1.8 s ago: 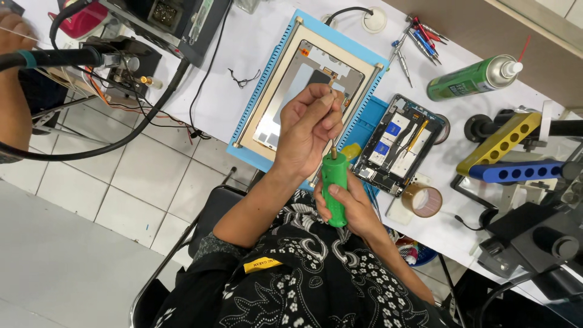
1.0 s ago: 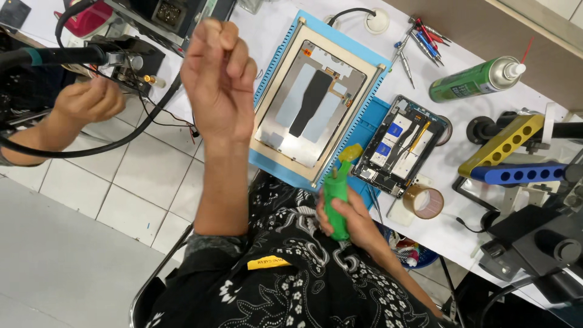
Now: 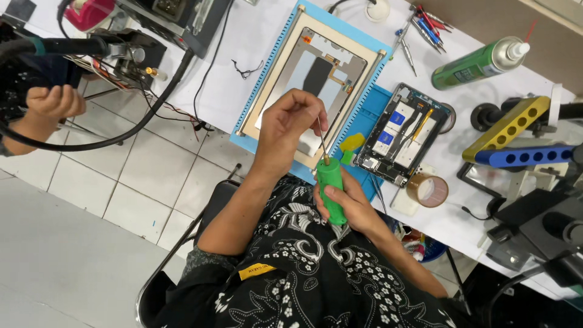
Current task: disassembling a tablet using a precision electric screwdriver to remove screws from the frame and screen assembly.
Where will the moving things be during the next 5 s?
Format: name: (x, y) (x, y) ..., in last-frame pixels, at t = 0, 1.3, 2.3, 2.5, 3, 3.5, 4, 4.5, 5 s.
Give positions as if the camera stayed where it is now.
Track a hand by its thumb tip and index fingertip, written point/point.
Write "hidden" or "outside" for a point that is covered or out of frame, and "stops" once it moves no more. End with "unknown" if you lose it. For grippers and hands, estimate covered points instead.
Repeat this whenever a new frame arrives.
green electric screwdriver: (331, 186) (383, 166) (385, 138) (384, 138) (384, 137) (384, 137) (385, 134) stops
left hand: (319, 108)/(323, 111) (336, 171)/(334, 175) (376, 173)/(371, 135) (379, 174)/(373, 137) (381, 173)/(373, 138) (381, 172)/(372, 137) (381, 168)/(373, 135) stops
right hand: (326, 187)/(315, 177) (372, 163)/(380, 148) (370, 146)/(375, 124) (372, 146)/(377, 123) (373, 144)/(377, 122) stops

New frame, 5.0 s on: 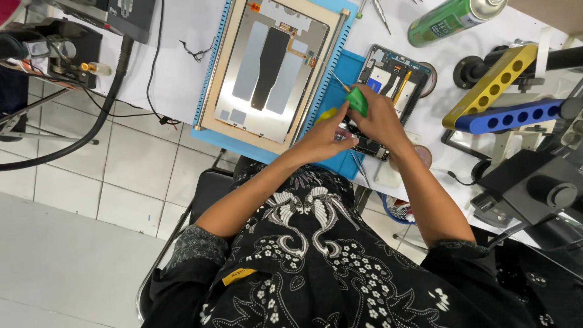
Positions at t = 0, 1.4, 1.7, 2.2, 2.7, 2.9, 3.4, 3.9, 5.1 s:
green electric screwdriver: (358, 103) (332, 125) (333, 124) (332, 125) (331, 126) (331, 126) (331, 128) (332, 128) (348, 155)
left hand: (355, 142)/(347, 105) (340, 145)/(326, 114) (340, 145)/(327, 114) (339, 147)/(325, 115) (339, 149)/(325, 117) (339, 150)/(325, 117) (338, 152)/(325, 120) (337, 152)/(324, 120) (338, 85)/(338, 84)
right hand: (349, 113)/(350, 88) (325, 110)/(326, 92) (325, 110)/(325, 92) (324, 111)/(325, 93) (323, 112)/(323, 94) (322, 113)/(323, 95) (323, 115)/(323, 97) (322, 115)/(322, 98) (336, 160)/(330, 122)

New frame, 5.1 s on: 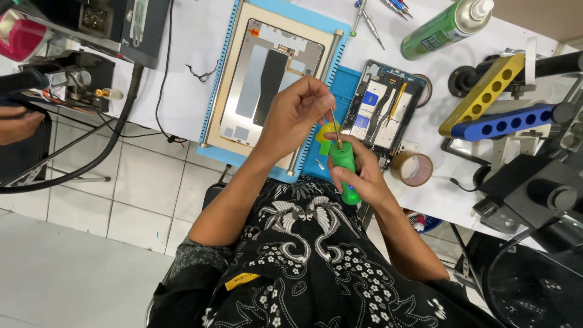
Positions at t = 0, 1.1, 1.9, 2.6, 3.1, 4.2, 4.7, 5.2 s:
green electric screwdriver: (344, 167) (366, 105) (365, 98) (369, 90) (369, 86) (372, 79) (343, 125) (336, 124)
left hand: (330, 101)/(330, 101) (210, 158)/(213, 145) (209, 178)/(212, 173) (215, 182)/(215, 174) (217, 183)/(218, 176) (219, 187)/(218, 180) (205, 179)/(193, 169) (333, 169)/(335, 127)
right hand: (334, 171)/(327, 136) (363, 117)/(364, 94) (365, 108)/(362, 84) (367, 101)/(365, 77) (369, 96)/(367, 73) (370, 88)/(370, 65) (334, 108)/(333, 103) (331, 107)/(335, 85)

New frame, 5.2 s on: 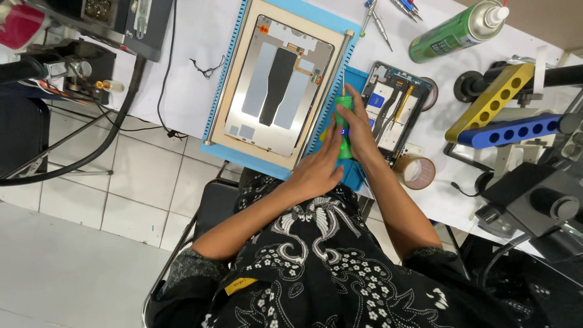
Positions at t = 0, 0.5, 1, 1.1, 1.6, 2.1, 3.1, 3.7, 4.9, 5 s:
green electric screwdriver: (343, 123) (342, 123) (342, 123) (342, 122) (341, 122) (340, 126) (344, 136) (334, 170) (349, 139) (360, 126)
left hand: (339, 168)/(343, 126) (345, 170)/(341, 124) (346, 169)/(339, 125) (346, 169)/(338, 125) (346, 169)/(338, 125) (345, 172)/(337, 128) (339, 163)/(337, 132) (307, 112)/(305, 114) (182, 160)/(183, 149) (181, 158)/(185, 151)
right hand: (339, 106)/(344, 83) (332, 109)/(331, 93) (332, 106)/(345, 78) (332, 106)/(344, 78) (332, 105)/(343, 77) (331, 108)/(341, 80) (332, 120)/(345, 90) (328, 178)/(325, 123) (333, 134)/(344, 122) (343, 122)/(355, 116)

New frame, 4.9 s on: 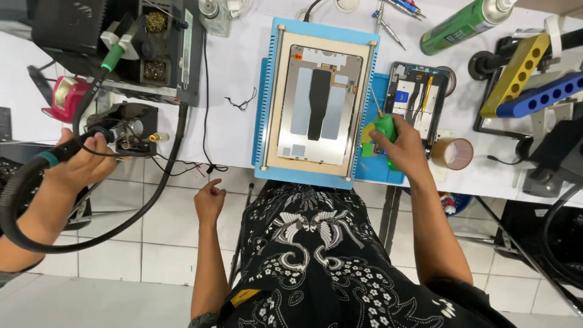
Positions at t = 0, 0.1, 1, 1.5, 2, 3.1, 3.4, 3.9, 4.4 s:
green electric screwdriver: (387, 136) (394, 121) (393, 113) (393, 112) (392, 113) (403, 86) (405, 82) (405, 73) (402, 69)
left hand: (222, 192)/(220, 182) (219, 191)/(220, 184) (394, 153)/(383, 119) (400, 151)/(383, 114) (399, 153)/(384, 115) (417, 132)/(398, 95) (421, 126)/(401, 90) (424, 116)/(401, 81) (425, 112)/(399, 77)
right hand: (371, 134)/(377, 121) (377, 122)/(386, 114) (380, 104)/(373, 102) (380, 104)/(373, 103) (378, 106)/(373, 105) (392, 92)/(384, 85) (393, 89)/(384, 81) (392, 82)/(395, 82) (389, 80)/(386, 78)

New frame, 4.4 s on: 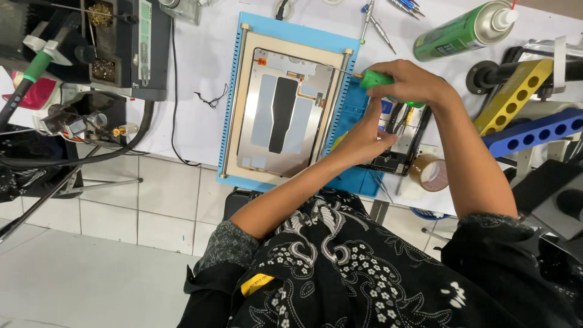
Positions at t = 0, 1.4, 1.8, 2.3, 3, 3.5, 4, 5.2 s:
green electric screwdriver: (383, 83) (384, 83) (385, 82) (386, 81) (387, 81) (382, 74) (382, 58) outside
left hand: (398, 135)/(379, 90) (400, 137)/(382, 92) (400, 136)/(383, 91) (401, 136)/(384, 90) (400, 136)/(384, 90) (399, 131)/(382, 85) (369, 131)/(355, 90) (366, 38)/(323, 16)
right hand: (368, 93)/(367, 88) (370, 94)/(371, 90) (371, 94)/(369, 88) (372, 93)/(371, 88) (372, 93)/(370, 85) (370, 87)/(375, 80) (374, 74)/(378, 51) (335, 4)/outside

